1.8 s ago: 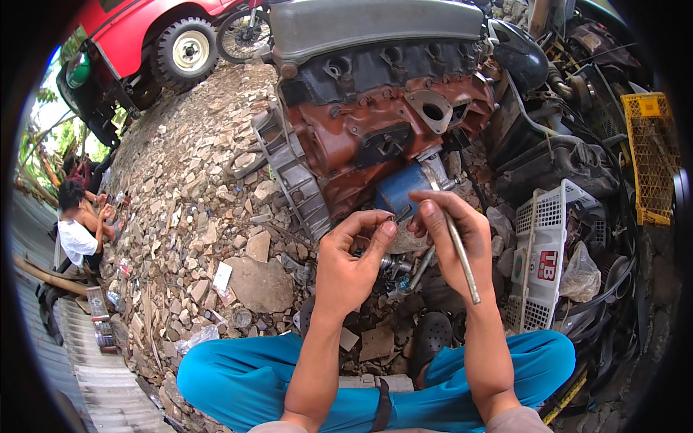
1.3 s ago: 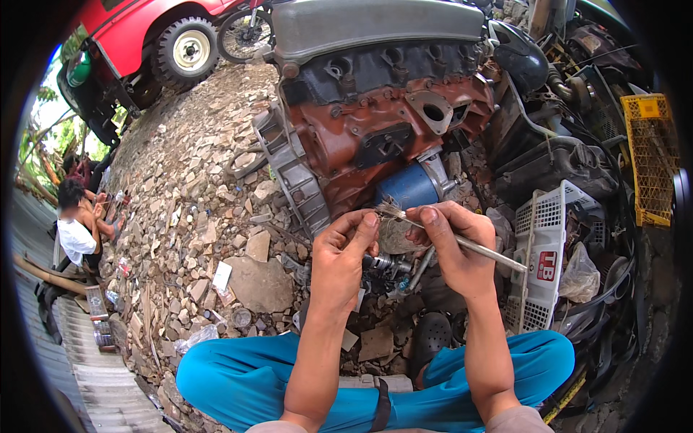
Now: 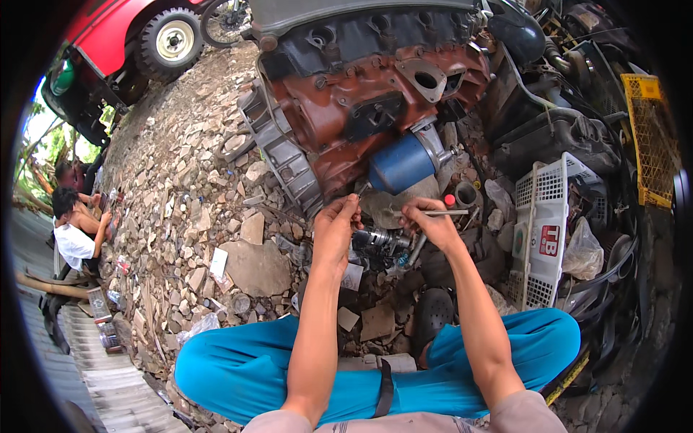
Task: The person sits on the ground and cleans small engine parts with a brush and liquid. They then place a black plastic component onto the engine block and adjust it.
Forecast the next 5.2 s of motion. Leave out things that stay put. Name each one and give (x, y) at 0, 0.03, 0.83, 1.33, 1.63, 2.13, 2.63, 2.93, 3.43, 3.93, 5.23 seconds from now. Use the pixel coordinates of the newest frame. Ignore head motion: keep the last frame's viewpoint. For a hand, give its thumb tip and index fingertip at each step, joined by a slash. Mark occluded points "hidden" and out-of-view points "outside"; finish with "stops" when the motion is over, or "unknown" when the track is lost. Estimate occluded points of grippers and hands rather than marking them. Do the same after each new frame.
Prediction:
small metal engine part: (361, 194) (358, 195) (393, 231) (404, 230) (421, 229) (434, 229) (429, 235) (430, 234) (428, 233) (427, 235) (420, 239)
plastic bottle with red cap: (446, 208) (446, 208) (446, 208) (450, 215) (456, 220) (473, 215) (473, 206) (473, 205) (476, 203) (474, 201) (454, 231)
left hand: (355, 197)/(360, 203) (357, 198)/(363, 205) (386, 226)/(390, 230) (398, 225)/(402, 239) (417, 221)/(419, 240) (431, 230)/(436, 236) (428, 229)/(435, 235) (428, 229)/(431, 228) (427, 231)/(431, 234) (425, 229)/(431, 232) (422, 235)/(420, 242)
right hand: (407, 209)/(404, 215) (407, 220)/(405, 225) (458, 215)/(444, 225) (456, 202)/(439, 209) (469, 205)/(449, 212) (482, 206)/(472, 207) (471, 204)/(481, 200) (469, 204)/(482, 200) (469, 203)/(486, 197) (465, 202)/(482, 198) (461, 214)/(450, 223)

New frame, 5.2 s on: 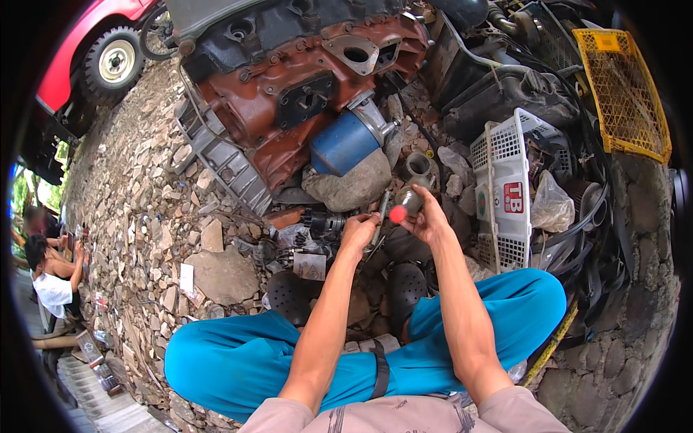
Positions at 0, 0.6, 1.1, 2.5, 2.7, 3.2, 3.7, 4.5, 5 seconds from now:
small metal engine part: (378, 218) (364, 220) (359, 220) (353, 213) (350, 213) (349, 209) (352, 206) (351, 207) (347, 199)
plastic bottle with red cap: (408, 204) (432, 166) (428, 171) (413, 167) stops
dirty grey-brown rag: (412, 245) (412, 245) (412, 245) (380, 219) (376, 227) (380, 226) (367, 221) (384, 211) (395, 192)
left hand: (379, 213)/(379, 220) (362, 215)/(365, 227) (357, 216)/(364, 224) (350, 208)/(362, 212) (346, 208)/(359, 209) (340, 206)/(352, 210) (343, 201)/(350, 210) (349, 203)/(357, 211) (340, 187)/(353, 190)
right hand: (416, 185)/(406, 196) (438, 155)/(418, 163) (434, 163)/(418, 170) (386, 206)/(380, 201) (364, 216)/(359, 201) (381, 202)/(378, 190) (366, 208)/(362, 200) (388, 191)/(377, 189) (403, 165)/(392, 157)

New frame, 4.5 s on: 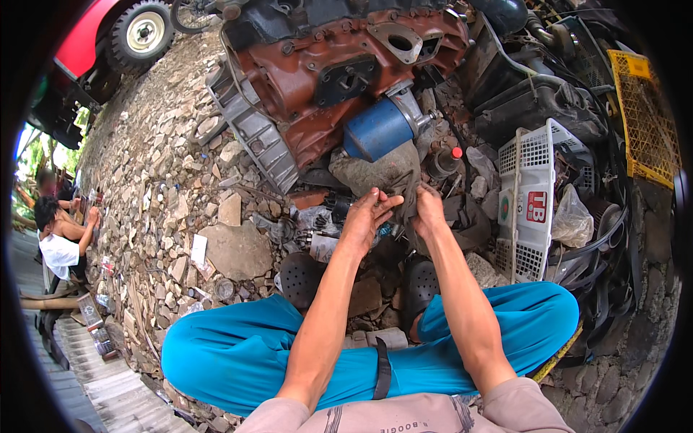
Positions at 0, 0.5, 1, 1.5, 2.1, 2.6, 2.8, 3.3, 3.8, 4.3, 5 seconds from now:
small metal engine part: (379, 194) (377, 185) (375, 178) (378, 182) (391, 178) (390, 182) (384, 180) (396, 182) (381, 160) (396, 169) (380, 174)
dirty grey-brown rag: (410, 201) (427, 184) (395, 190) (389, 193) (401, 193) (404, 196) (402, 197) (410, 197) (435, 168) (405, 188) (421, 167)
left hand: (377, 189)/(384, 199) (371, 171)/(384, 176) (377, 176)/(382, 172) (376, 179)/(380, 187) (391, 182)/(386, 170) (389, 185)/(383, 176) (383, 180)/(380, 176) (394, 183)/(388, 182) (382, 163)/(380, 161) (395, 174)/(388, 171) (376, 168)/(384, 162)
right hand: (416, 183)/(405, 179) (436, 158)/(426, 149) (391, 181)/(387, 162) (393, 184)/(391, 178) (402, 164)/(396, 175) (398, 171)/(393, 178) (396, 178)/(391, 172) (415, 164)/(410, 169) (459, 144)/(443, 137) (405, 158)/(401, 171) (431, 143)/(425, 138)

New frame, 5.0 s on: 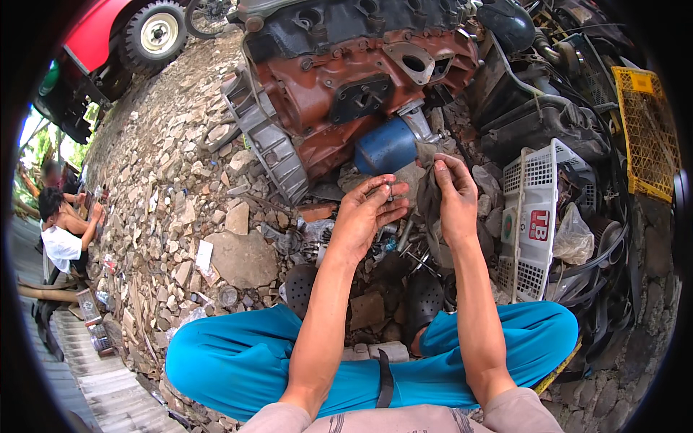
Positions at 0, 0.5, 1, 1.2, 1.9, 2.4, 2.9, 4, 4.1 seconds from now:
small metal engine part: (390, 192) (389, 186) (397, 186) (406, 189) (408, 190) (400, 188) (391, 184) (397, 186) (397, 186)
dirty grey-brown rag: (430, 186) (407, 190) (408, 204) (421, 209) (427, 213) (424, 204) (438, 193) stops
left hand: (386, 186)/(394, 180) (394, 193)/(387, 174) (395, 191)/(385, 177) (407, 195)/(399, 178) (406, 196)/(401, 183) (400, 193)/(395, 185) (383, 184)/(387, 188) (391, 185)/(394, 194) (389, 185)/(393, 194)
right hand: (439, 163)/(434, 158) (409, 188)/(404, 168) (407, 194)/(408, 191) (417, 183)/(419, 190) (415, 186)/(411, 189) (411, 192)/(412, 180) (447, 166)/(441, 161) (449, 163)/(438, 164) (453, 162)/(442, 162)

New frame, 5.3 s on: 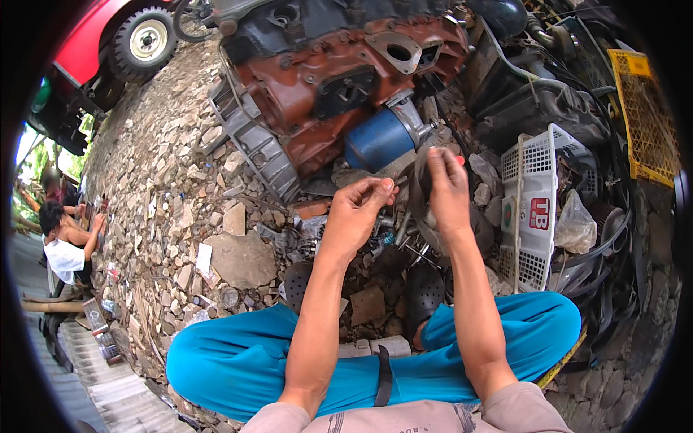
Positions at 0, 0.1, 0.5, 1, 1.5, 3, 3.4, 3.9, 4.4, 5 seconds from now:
small metal engine part: (398, 182) (396, 179) (386, 176) (388, 184) (387, 181) (383, 182) (380, 184) (376, 188) (373, 191) (373, 181)
dirty grey-brown rag: (423, 189) (435, 181) (398, 180) (399, 198) (409, 192) (396, 185) (391, 187) (400, 207) (389, 187) (392, 186)
left hand: (391, 183)/(395, 187) (386, 177)/(393, 183) (380, 174)/(387, 188) (385, 181)/(389, 196) (375, 173)/(384, 187) (379, 178)/(375, 195) (377, 183)/(374, 195) (381, 183)/(372, 196) (362, 174)/(369, 202) (364, 171)/(362, 188)
right hand: (434, 150)/(424, 158) (451, 146)/(441, 152) (404, 178)/(398, 154) (398, 187)/(394, 182) (411, 162)/(403, 164) (395, 195)/(406, 196) (388, 201)/(403, 202) (392, 191)/(405, 196) (394, 198)/(400, 194) (391, 191)/(389, 180)

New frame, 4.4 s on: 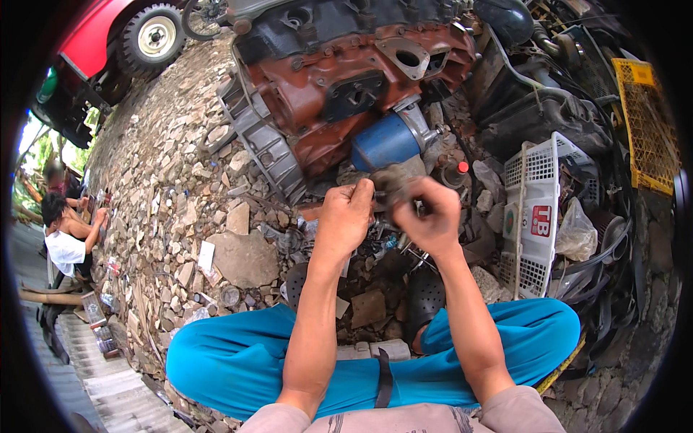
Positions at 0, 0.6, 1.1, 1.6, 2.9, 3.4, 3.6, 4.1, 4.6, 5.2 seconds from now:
small metal engine part: (378, 194) (379, 184) hidden hidden (385, 187) hidden hidden hidden (379, 181) (390, 182)
dirty grey-brown rag: (394, 191) (398, 189) (395, 189) (397, 192) (412, 179) (398, 186) (401, 188) (410, 192) (438, 176) (409, 187)
left hand: (368, 177)/(374, 205) (371, 174)/(367, 191) (381, 180)/(374, 194) (383, 188)/(377, 201) (372, 168)/(374, 199) (381, 170)/(380, 197) (384, 175)/(381, 195) (391, 179)/(382, 191) (367, 161)/(378, 201) (375, 162)/(384, 203)
right hand: (399, 201)/(405, 197) (397, 194)/(394, 184) (393, 207)/(407, 205) (395, 206)/(409, 206) (418, 189)/(412, 174) (404, 198)/(399, 188) (404, 198)/(405, 195) (407, 176)/(404, 181) (453, 153)/(446, 150) (418, 181)/(409, 169)

